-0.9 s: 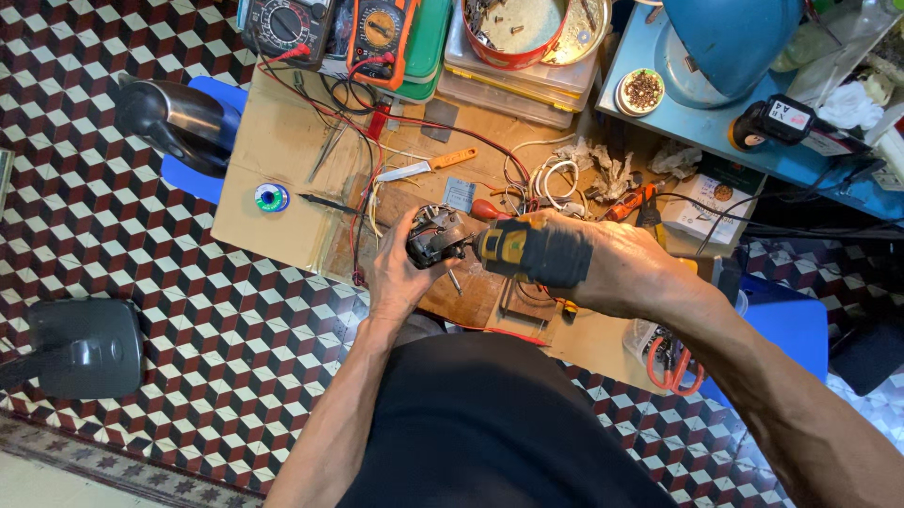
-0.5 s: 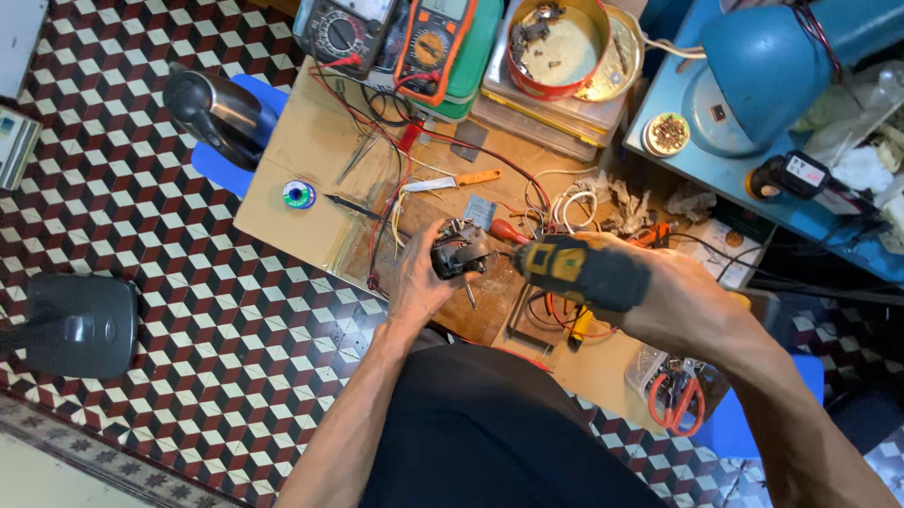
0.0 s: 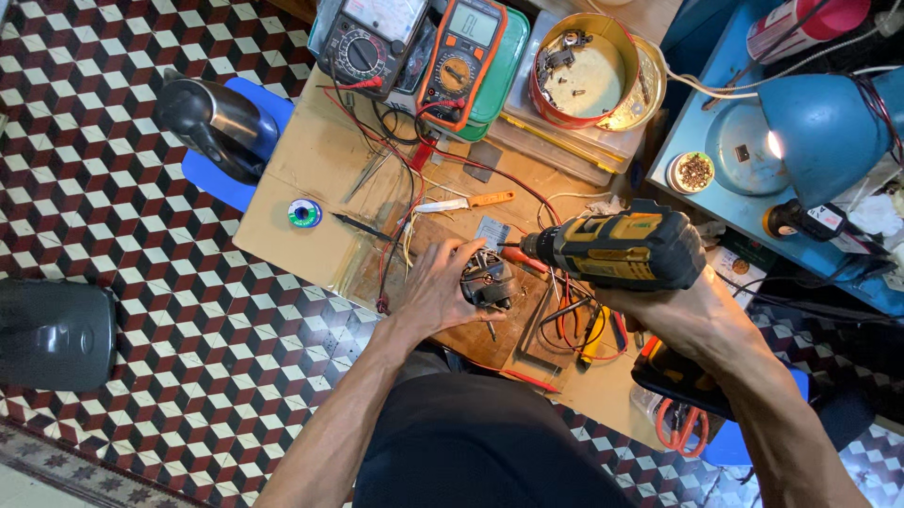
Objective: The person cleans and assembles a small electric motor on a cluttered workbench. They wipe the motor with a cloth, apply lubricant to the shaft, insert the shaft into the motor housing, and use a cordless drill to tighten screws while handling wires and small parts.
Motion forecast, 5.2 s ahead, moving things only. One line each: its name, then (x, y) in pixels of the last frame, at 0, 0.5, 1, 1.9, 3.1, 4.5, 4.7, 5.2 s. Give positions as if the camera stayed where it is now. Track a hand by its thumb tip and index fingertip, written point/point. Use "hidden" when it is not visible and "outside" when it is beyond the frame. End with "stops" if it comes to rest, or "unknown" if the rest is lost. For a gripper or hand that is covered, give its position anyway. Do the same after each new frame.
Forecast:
yellow and black cordless drill: (621, 248) (622, 267) (618, 267) (615, 273) (593, 253) (579, 243) stops
left hand: (499, 323)/(480, 240) (501, 328)/(498, 252) stops
right hand: (595, 294)/(599, 271) (593, 303)/(610, 313) (590, 302)/(605, 303) (595, 310)/(594, 294) (576, 292)/(558, 258) (548, 275)/(514, 244) (558, 277)/(532, 246) (564, 277)/(532, 238)

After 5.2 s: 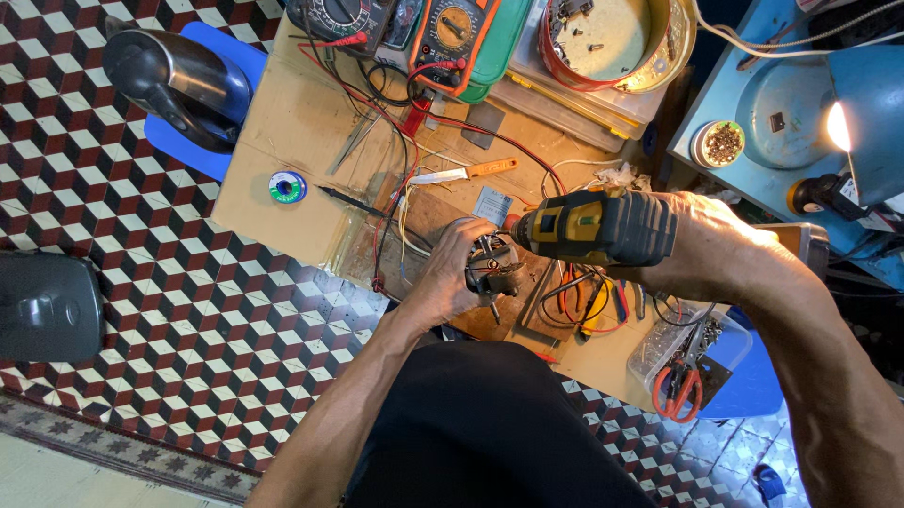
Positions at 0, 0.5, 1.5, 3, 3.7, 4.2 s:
yellow and black cordless drill: (595, 229) (588, 232) (622, 322) (594, 289) (609, 347) (609, 352)
small black electric motor: (492, 267) (492, 259) (482, 248) (480, 249) (506, 263) (514, 261)
left hand: (503, 303)/(494, 229) (500, 294)/(485, 220) (478, 279)/(454, 211) (479, 283)/(464, 215) (494, 293)/(478, 230) (500, 292)/(487, 228)
right hand: (576, 267)/(541, 221) (597, 264)/(599, 222) (589, 360)/(598, 341) (571, 347)/(565, 319) (571, 382)/(584, 371) (566, 385)/(585, 388)

